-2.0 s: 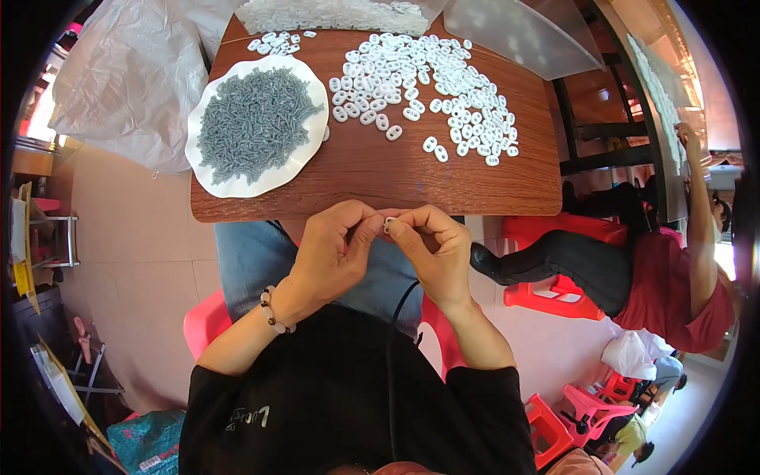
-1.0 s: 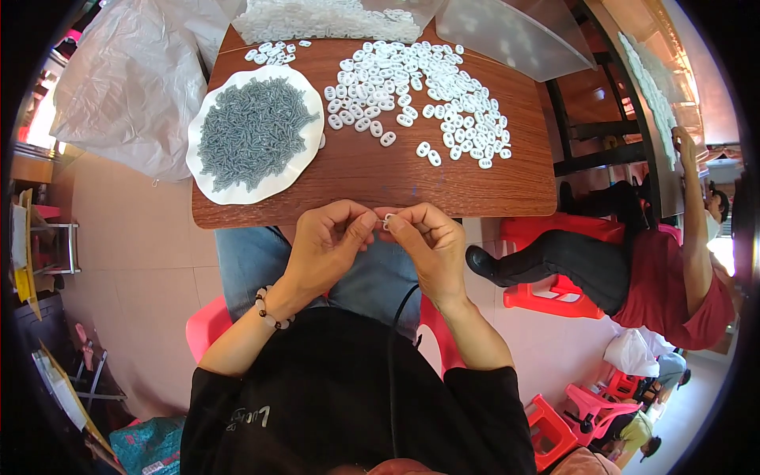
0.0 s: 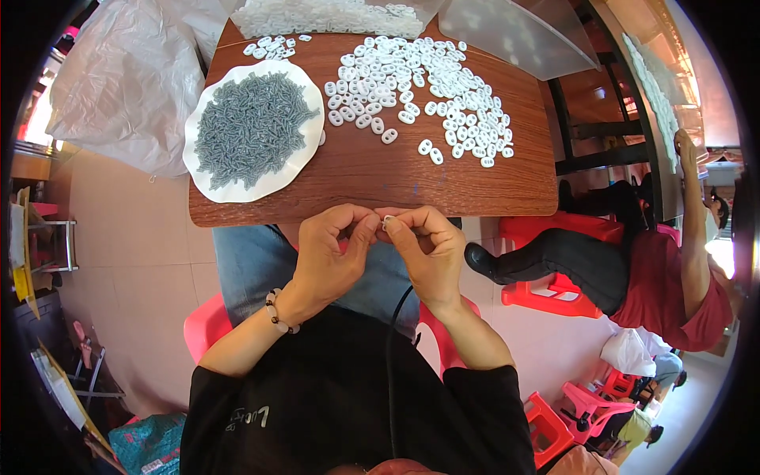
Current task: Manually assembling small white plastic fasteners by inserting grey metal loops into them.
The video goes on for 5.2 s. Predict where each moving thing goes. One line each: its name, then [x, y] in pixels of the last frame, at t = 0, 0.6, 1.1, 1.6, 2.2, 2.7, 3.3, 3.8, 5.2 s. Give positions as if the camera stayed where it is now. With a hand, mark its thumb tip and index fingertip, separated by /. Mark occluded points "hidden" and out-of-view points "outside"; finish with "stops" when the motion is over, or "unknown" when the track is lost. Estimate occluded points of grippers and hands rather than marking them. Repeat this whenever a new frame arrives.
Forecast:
white oval plastic fastener half: [387, 222] [386, 222] [393, 216] [415, 199] [453, 187] [453, 190] [445, 192] [431, 198] [419, 197]
white oval two-hole plastic fastener half: [389, 137] [389, 137] [389, 137] [389, 137] [389, 137] [404, 159] [400, 183] [402, 193] [398, 187]
left hand: [376, 221]/[378, 225] [375, 220]/[377, 224] [368, 207]/[381, 219] [362, 215]/[376, 209] [389, 151]/[386, 129] [405, 162]/[401, 159] [390, 185]/[399, 178] [391, 193]/[407, 185] [385, 191]/[396, 185]
right hand: [393, 225]/[390, 226] [393, 224]/[390, 225] [401, 215]/[392, 216] [423, 201]/[413, 202] [463, 189]/[454, 189] [465, 190]/[455, 190] [457, 193]/[449, 195] [441, 198]/[437, 200] [426, 198]/[425, 198]

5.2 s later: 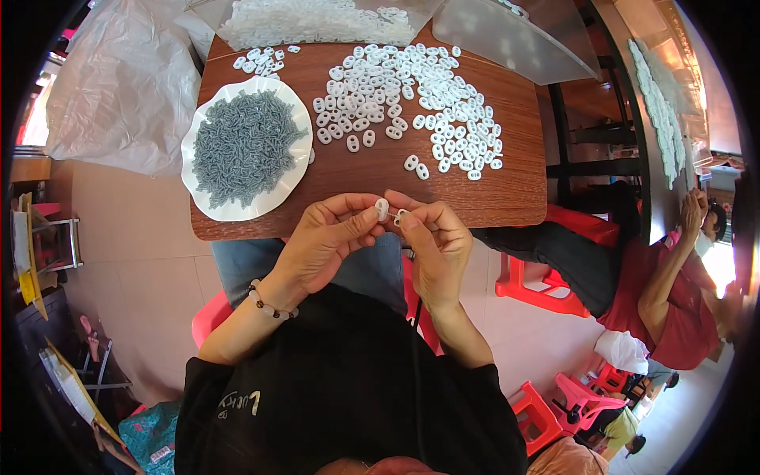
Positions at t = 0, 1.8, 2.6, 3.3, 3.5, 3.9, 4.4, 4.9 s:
white oval plastic fastener half: [401, 217] [396, 221] [401, 219] [400, 220] [398, 220] [397, 222] [398, 223] [403, 242]
white oval two-hole plastic fastener half: [381, 209] [376, 214] [380, 217] [380, 214] [380, 214] [384, 219] [383, 221] [394, 232]
left hand: [369, 212]/[381, 203] [373, 220]/[379, 207] [379, 223]/[383, 211] [376, 220]/[383, 209] [376, 221]/[384, 208] [382, 227]/[387, 213] [375, 231]/[383, 218] [384, 240]/[393, 228]
right hand: [408, 218]/[407, 218] [402, 223]/[399, 220] [406, 223]/[402, 220] [405, 222]/[403, 220] [405, 222]/[403, 220] [400, 223]/[400, 223] [402, 228]/[403, 224] [406, 247]/[388, 203]

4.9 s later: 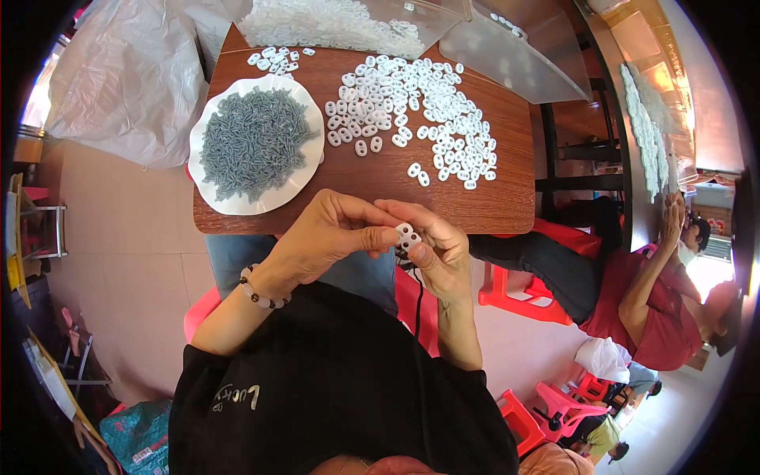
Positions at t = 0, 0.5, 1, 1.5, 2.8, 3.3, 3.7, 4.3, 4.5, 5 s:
white oval plastic fastener half: [411, 241] [423, 238] [424, 243] [418, 245] [421, 245] [417, 245] [420, 233] [418, 210] stops
white oval two-hole plastic fastener half: [404, 232] [417, 231] [419, 234] [415, 238] [418, 241] [416, 243] [419, 233] [417, 209] stops
left hand: [393, 239]/[400, 228] [403, 229]/[409, 233] [415, 234]/[417, 247] [410, 240]/[413, 245] [408, 247]/[412, 252] [406, 245]/[412, 253] [407, 235]/[414, 243] [405, 211]/[418, 217] [404, 212]/[417, 218] [406, 216]/[416, 224]
right hand: [415, 246]/[397, 205] [419, 253]/[411, 212] [418, 256]/[410, 211] [413, 257]/[400, 221] [422, 253]/[398, 231] [416, 253]/[395, 233] [422, 241]/[398, 222] [438, 216]/[408, 183] [437, 214]/[406, 183] [430, 222]/[406, 193]

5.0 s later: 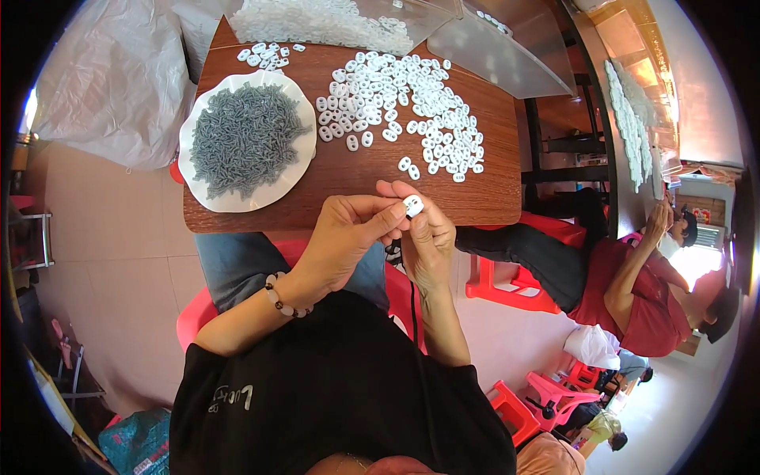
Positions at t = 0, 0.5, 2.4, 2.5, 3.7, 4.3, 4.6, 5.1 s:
white oval plastic fastener half: [413, 207] [414, 211] [396, 199] [399, 194] hidden hidden hidden hidden
white oval two-hole plastic fastener half: [412, 204] [413, 209] [395, 199] [398, 192] hidden hidden hidden hidden
white oval plastic fastener half: hidden hidden hidden hidden hidden [391, 172] [374, 197] [388, 201]
left hand: [400, 208]/[410, 216] [404, 212]/[410, 219] [378, 204]/[381, 201] [373, 205]/[376, 204] [350, 217]/[347, 226] [375, 185]/[378, 183] [372, 200]/[370, 201] [371, 208]/[376, 208]
right hand: [423, 213]/[399, 186] [418, 217]/[398, 195] [395, 206]/[396, 194] [400, 197]/[401, 187] [453, 130]/[454, 122] [398, 177]/[395, 165] [383, 203]/[377, 191] [387, 204]/[386, 205]

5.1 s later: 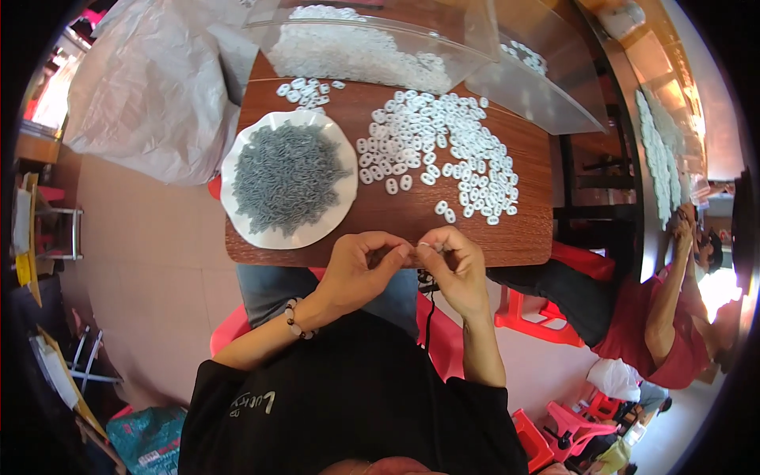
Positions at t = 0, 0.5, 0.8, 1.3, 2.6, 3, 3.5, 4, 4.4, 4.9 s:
white oval plastic fastener half: [424, 245] [426, 243] [425, 243] [397, 231] [324, 199] [320, 195] [328, 198] hidden hidden hidden
pinch of small grey metal springs: hidden hidden hidden [285, 165] [318, 200] [316, 196] hidden hidden hidden hidden
left hand: [407, 252]/[412, 251] [293, 195]/[290, 179] [296, 188]/[292, 184] [277, 161]/[284, 160] [311, 199]/[314, 185] [312, 193]/[317, 189] [318, 198]/[321, 195] [308, 185]/[320, 203] [311, 191]/[320, 201] [303, 200]/[305, 199]
right hand: [423, 248]/[421, 249] [430, 244]/[428, 246] [428, 245]/[426, 244] [402, 233]/[400, 230] [327, 202]/[328, 207] [325, 203]/[327, 199] [332, 202]/[332, 198] [325, 206]/[327, 202] [336, 199]/[336, 198] [328, 181]/[327, 173]

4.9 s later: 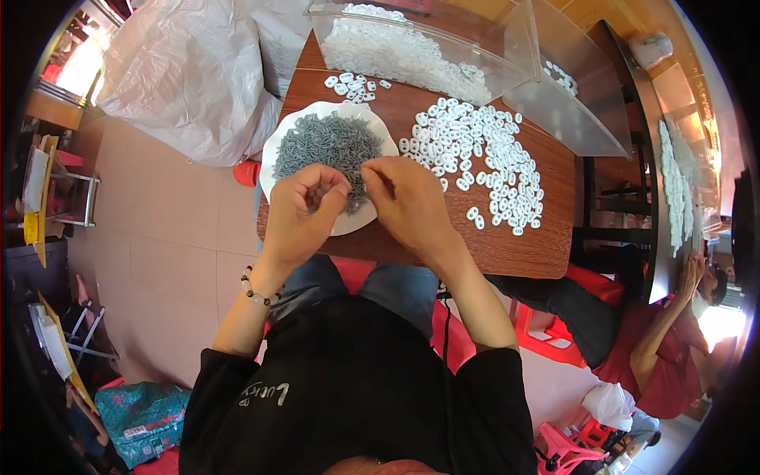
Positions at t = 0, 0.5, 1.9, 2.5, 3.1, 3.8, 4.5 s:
left hand: [347, 189]/[349, 189] [390, 235]/[386, 241] [425, 243]/[427, 246] [430, 249]/[433, 249] stops
right hand: [373, 175]/[373, 167] [397, 247]/[391, 229] [440, 257]/[442, 241] [446, 257]/[447, 251] [451, 257]/[449, 259] stops

